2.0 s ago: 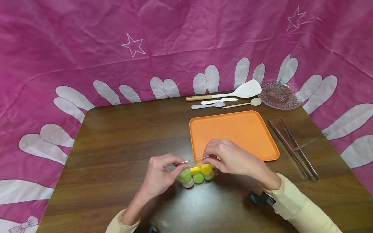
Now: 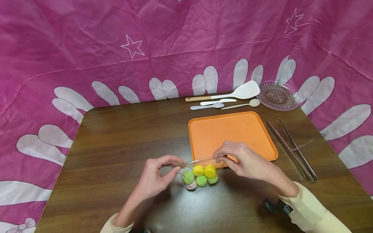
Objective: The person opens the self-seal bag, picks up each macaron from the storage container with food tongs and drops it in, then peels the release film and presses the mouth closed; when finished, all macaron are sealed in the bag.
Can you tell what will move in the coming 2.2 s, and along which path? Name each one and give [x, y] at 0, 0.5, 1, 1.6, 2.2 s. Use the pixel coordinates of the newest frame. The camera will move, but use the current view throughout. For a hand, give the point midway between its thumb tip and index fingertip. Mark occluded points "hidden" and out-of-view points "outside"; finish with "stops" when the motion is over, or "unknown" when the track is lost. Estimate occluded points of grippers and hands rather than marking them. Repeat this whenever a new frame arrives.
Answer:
clear self-seal bag of macarons: [200, 173] [200, 175] [199, 176] [199, 175] [173, 151]
left hand: [180, 166] [187, 168] [184, 169] [177, 168] [147, 143]
right hand: [215, 160] [203, 167] [208, 166] [216, 165] [189, 138]

